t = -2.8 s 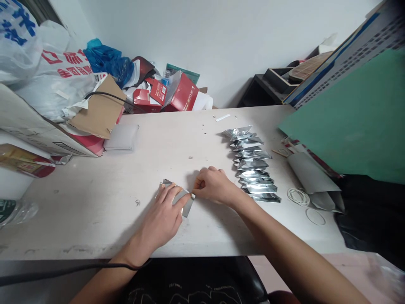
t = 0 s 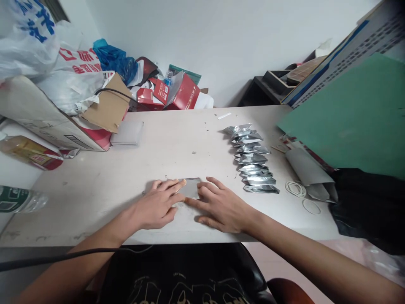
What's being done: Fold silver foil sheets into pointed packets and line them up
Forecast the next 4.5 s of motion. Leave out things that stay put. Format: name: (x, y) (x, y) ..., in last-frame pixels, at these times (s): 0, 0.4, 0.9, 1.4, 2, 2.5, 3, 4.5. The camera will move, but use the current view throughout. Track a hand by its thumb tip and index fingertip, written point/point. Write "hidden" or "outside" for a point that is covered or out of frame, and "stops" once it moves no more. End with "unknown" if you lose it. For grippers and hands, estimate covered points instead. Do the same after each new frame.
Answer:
left hand: (172, 206)/(184, 202) (171, 204)/(179, 204) (166, 207)/(175, 206) (158, 208)/(168, 205) (184, 196)/(186, 195) (188, 196)/(185, 192) (182, 189)/(188, 190) (186, 204)/(190, 185)
right hand: (196, 220)/(182, 199) (195, 221)/(185, 200) (210, 214)/(196, 200) (208, 212)/(199, 201) (196, 197)/(194, 191) (191, 198)/(195, 195) (195, 189)/(196, 193) (194, 204)/(186, 186)

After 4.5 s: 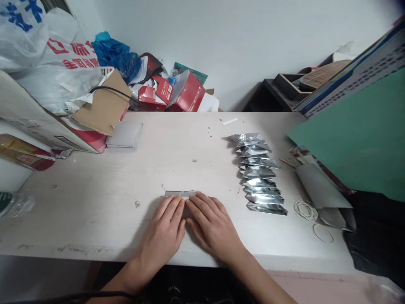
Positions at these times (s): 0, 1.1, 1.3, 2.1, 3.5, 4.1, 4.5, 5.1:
left hand: (181, 219)/(188, 198) (181, 218)/(186, 199) (175, 217)/(182, 202) (165, 215)/(172, 205) (173, 204)/(180, 205) (173, 206)/(177, 207) (174, 198)/(172, 206) (173, 200)/(170, 207)
right hand: (191, 219)/(183, 199) (189, 220)/(182, 201) (198, 218)/(188, 204) (212, 216)/(201, 205) (197, 202)/(193, 205) (203, 211)/(194, 210) (204, 201)/(199, 201) (203, 200)/(201, 202)

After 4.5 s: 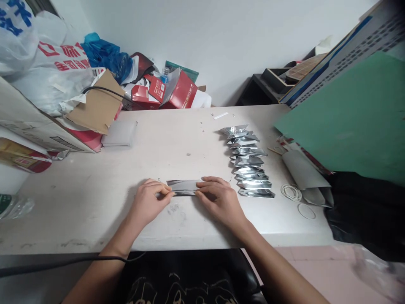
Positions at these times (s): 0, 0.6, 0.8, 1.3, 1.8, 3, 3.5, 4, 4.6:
left hand: (170, 191)/(169, 198) (170, 193)/(167, 199) (169, 193)/(167, 199) (167, 191)/(170, 191) (180, 209)/(185, 194) (167, 209)/(176, 192) (163, 201)/(179, 190) (162, 205)/(181, 195) (172, 199)/(176, 201)
right hand: (198, 191)/(194, 192) (198, 190)/(196, 192) (198, 189)/(196, 192) (194, 193)/(186, 190) (194, 208)/(181, 194) (192, 190)/(187, 182) (199, 194)/(186, 194) (195, 190)/(189, 183) (199, 191)/(190, 194)

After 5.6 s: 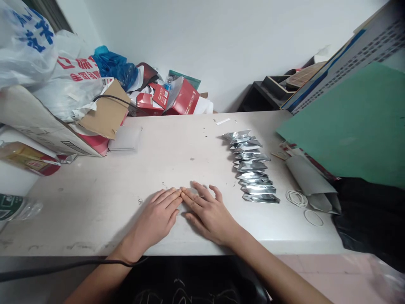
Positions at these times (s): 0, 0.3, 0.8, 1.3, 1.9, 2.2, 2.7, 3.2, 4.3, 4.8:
silver foil sheet: (184, 195) (188, 197) (193, 199) (192, 201) (178, 191) (178, 190) (180, 188) (181, 187) (184, 189) (184, 189)
left hand: (175, 209)/(186, 197) (175, 212)/(186, 201) (176, 208)/(184, 201) (173, 208)/(183, 202) (174, 207)/(184, 202) (177, 207)/(184, 204) (180, 203)/(184, 205) (177, 198)/(179, 203) (178, 197)/(178, 205) (178, 197)/(177, 205)
right hand: (189, 212)/(178, 193) (204, 207)/(193, 195) (211, 208)/(200, 196) (214, 205)/(202, 193) (181, 221)/(183, 208) (183, 213)/(183, 209) (186, 206)/(183, 203) (188, 198)/(189, 200) (193, 211)/(183, 200) (192, 210)/(184, 199)

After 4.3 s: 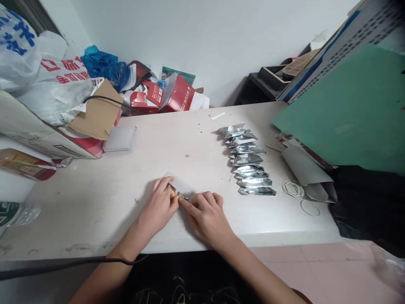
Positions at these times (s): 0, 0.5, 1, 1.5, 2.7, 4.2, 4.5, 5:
silver foil sheet: (180, 187) (180, 187) (180, 187) (180, 187) (174, 189) (175, 190) (175, 190) (185, 197)
left hand: (174, 195)/(174, 203) (174, 195)/(173, 203) (173, 195)/(174, 202) (174, 195)/(173, 203) (167, 213)/(178, 202) (183, 227)/(177, 205) (166, 225)/(164, 216) (198, 236)/(196, 214)
right hand: (189, 208)/(179, 198) (188, 208)/(179, 197) (187, 208)/(179, 196) (191, 208)/(182, 197) (198, 210)/(187, 199) (190, 186)/(192, 187) (190, 187)/(192, 188) (197, 200)/(187, 196)

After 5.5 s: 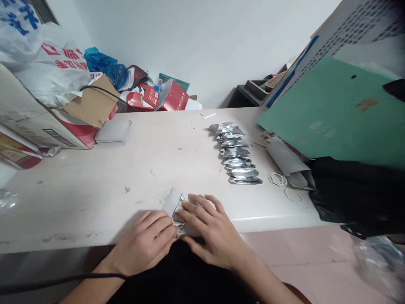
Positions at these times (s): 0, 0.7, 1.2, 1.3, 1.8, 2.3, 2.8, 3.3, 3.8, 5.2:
silver foil sheet: (175, 208) (181, 189) (179, 201) (183, 189) (182, 181) stops
left hand: (172, 232)/(179, 232) (186, 222)/(187, 201) (173, 216)/(181, 219) (173, 204)/(181, 206) (174, 199)/(183, 197) (173, 196)/(178, 198) (173, 194)/(170, 198) (176, 190)/(170, 198) (177, 191)/(169, 199) (178, 193)/(170, 199)
right hand: (186, 234)/(176, 211) (190, 197)/(181, 186) (202, 201)/(184, 193) (205, 192)/(187, 183) (190, 185)/(185, 183) (188, 190)/(183, 184) (189, 189)/(185, 191) (187, 191)/(185, 190) (194, 199)/(179, 192) (197, 206)/(178, 195)

